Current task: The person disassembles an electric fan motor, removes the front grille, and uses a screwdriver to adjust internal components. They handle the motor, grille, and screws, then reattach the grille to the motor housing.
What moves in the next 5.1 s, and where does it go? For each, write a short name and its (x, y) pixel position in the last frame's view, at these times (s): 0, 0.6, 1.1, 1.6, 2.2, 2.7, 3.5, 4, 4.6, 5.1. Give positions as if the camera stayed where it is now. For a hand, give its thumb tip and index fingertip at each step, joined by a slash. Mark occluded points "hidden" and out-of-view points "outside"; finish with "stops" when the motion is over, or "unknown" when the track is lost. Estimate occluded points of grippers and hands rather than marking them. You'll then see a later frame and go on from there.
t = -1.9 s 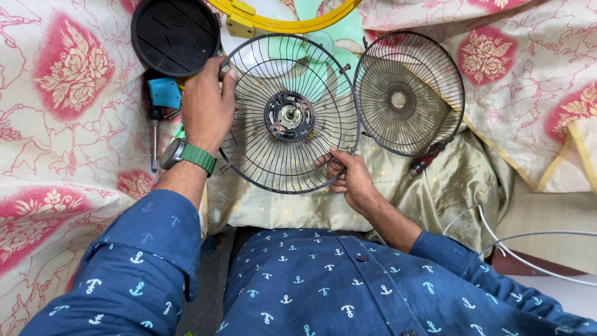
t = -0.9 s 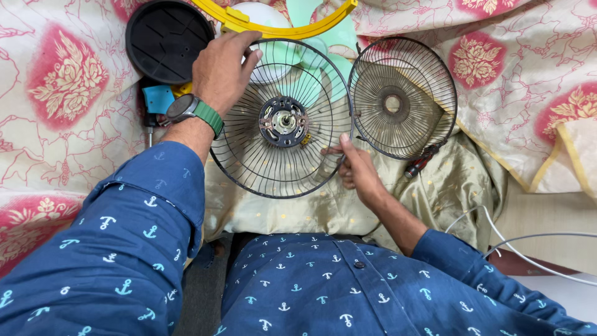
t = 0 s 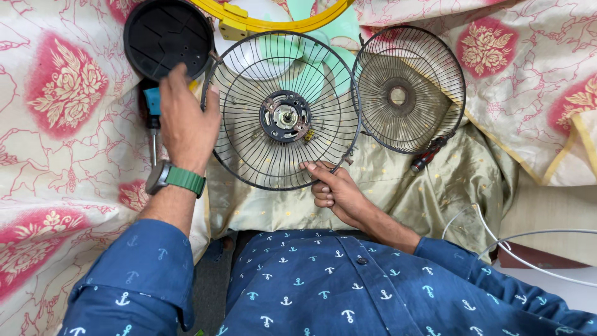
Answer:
black wire fan grille with open mounting ring: (284, 114) (284, 117) (282, 117) (280, 115) (279, 117) (280, 116) (280, 116) (280, 116) (347, 87) (430, 91)
metal fan motor: (285, 117) (285, 117) (285, 117) (285, 117) (285, 117) (285, 117) (285, 117) (285, 117) (285, 117) (298, 123)
left hand: (213, 87)/(183, 64) (220, 90)/(218, 84) (301, 147)/(275, 89) (300, 150)/(277, 92) (299, 150)/(275, 93) (299, 149)/(274, 94) (300, 148)/(276, 94) (240, 113)/(202, 96) (238, 75)/(262, 82) (314, 143)/(293, 92)
right hand: (312, 168)/(302, 171) (308, 178)/(300, 184) (312, 170)/(302, 180) (332, 162)/(315, 174) (363, 141)/(355, 133) (360, 101)/(357, 97) (315, 117)/(311, 112) (396, 95)/(385, 95) (418, 87)/(404, 94) (471, 128)/(456, 135)

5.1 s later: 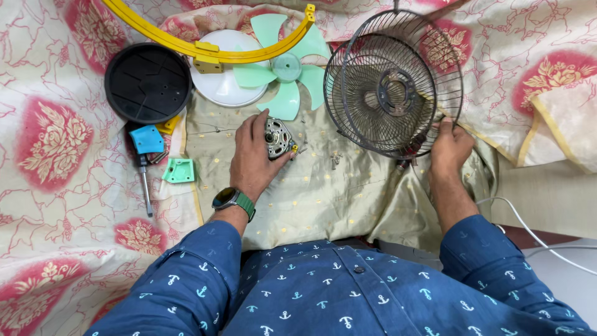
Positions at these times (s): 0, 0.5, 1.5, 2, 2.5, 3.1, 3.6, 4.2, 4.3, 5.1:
black wire fan grille with open mounting ring: (399, 87) (381, 93) stops
metal fan motor: (273, 138) (256, 131) (252, 149) (267, 144) (254, 139) (244, 143) (238, 151) (245, 145) (247, 143) (250, 140)
screwdriver with red and black handle: (410, 150) (410, 150) (408, 157) (407, 159) (369, 161) (296, 165) (297, 175) (295, 169) (296, 166) (299, 162)
left hand: (292, 155)/(263, 110) (279, 144)/(245, 118) (241, 130)/(253, 131) (257, 123)/(268, 126) (242, 119)/(249, 123) (256, 139)/(221, 149) (259, 153)/(232, 132) (260, 158)/(242, 128) (262, 154)/(244, 124) (264, 153)/(247, 120)
right hand: (446, 116)/(433, 125) (452, 108)/(457, 110) (390, 148)/(394, 141) (414, 145)/(437, 135) (382, 135)/(367, 137) (297, 166)/(289, 154) (301, 173)/(289, 170) (302, 169)/(289, 162) (304, 165)/(292, 158) (307, 161)/(295, 154)

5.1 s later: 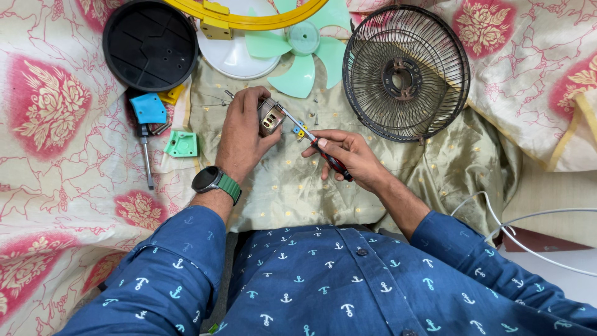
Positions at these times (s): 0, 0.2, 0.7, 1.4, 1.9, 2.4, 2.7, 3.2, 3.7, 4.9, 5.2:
screwdriver with red and black handle: (316, 143) (317, 144) (319, 145) (321, 131) (319, 131) (318, 135) (319, 134) (320, 133) stops
right hand: (322, 142)/(310, 134) (322, 143)/(309, 134) (324, 136)/(316, 163) (324, 142)/(326, 135) (324, 142)/(325, 138) (325, 142)/(326, 151) (327, 141)/(326, 144) (329, 145)/(329, 139) (334, 131)/(324, 145) (333, 142)/(332, 124) (336, 138)/(337, 116)

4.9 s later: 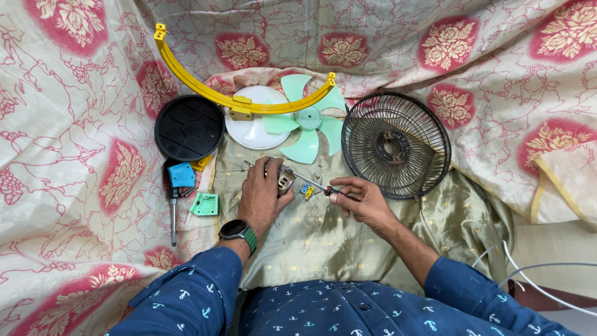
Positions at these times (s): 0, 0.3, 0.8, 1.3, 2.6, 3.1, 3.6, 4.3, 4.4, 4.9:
right hand: (337, 201)/(335, 186) (339, 197)/(339, 179) (340, 198)/(339, 178) (337, 201)/(336, 178) (337, 193)/(329, 178) (336, 203)/(338, 174) (340, 196)/(334, 177) (336, 194)/(333, 178) (338, 191)/(326, 180) (339, 202)/(343, 170)

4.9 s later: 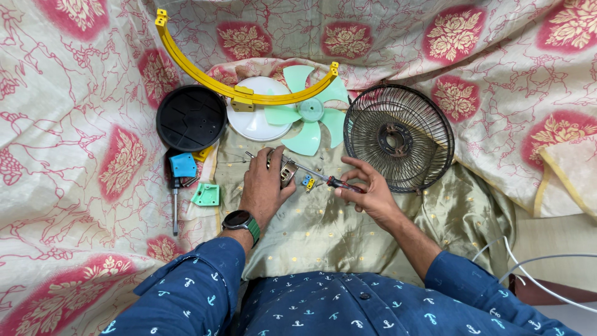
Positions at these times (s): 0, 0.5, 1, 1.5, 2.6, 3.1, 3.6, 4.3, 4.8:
metal fan motor: (282, 170) (280, 169) (278, 173) (279, 171) (278, 171) (281, 172) (279, 172) (287, 179) (287, 182)
screwdriver with red and black handle: (329, 180) (327, 178) (325, 180) (327, 176) (327, 179) (330, 182) (337, 179) (322, 155) (311, 160)
left hand: (292, 181)/(280, 147) (296, 177)/(276, 145) (274, 153)/(274, 150) (276, 148)/(269, 148) (275, 149)/(269, 154) (276, 147)/(267, 152) (271, 143)/(265, 142) (283, 169)/(281, 161) (288, 169)/(284, 162)
right hand: (342, 193)/(347, 162) (340, 192)/(343, 161) (343, 187)/(338, 169) (343, 185)/(341, 163) (340, 193)/(338, 172) (339, 199)/(337, 179) (346, 191)/(342, 183) (304, 172)/(305, 165) (303, 168)/(306, 164)

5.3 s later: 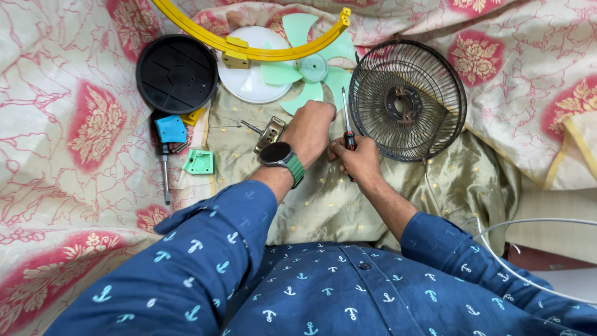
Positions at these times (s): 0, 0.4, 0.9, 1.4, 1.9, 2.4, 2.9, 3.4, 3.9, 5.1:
metal fan motor: (274, 137) (274, 137) (274, 137) (270, 129) (245, 126) (247, 123) (251, 120) stops
screwdriver with red and black handle: (349, 133) (359, 146) (358, 146) (326, 142) (306, 146) (296, 141) stops
left hand: (327, 122)/(328, 118) (333, 144)/(336, 138) (322, 134)/(323, 127) (282, 147)/(249, 114) (259, 134)/(233, 106) (261, 133)/(238, 102) (264, 132)/(249, 106) stops
right hand: (333, 145)/(334, 148) (347, 156)/(347, 158) (342, 151)/(341, 152) (327, 150)/(318, 141) (311, 155)/(305, 140) (307, 149)/(298, 136) (307, 152)/(305, 133) (316, 140)/(304, 144) (310, 141)/(291, 148) (303, 144)/(297, 153)

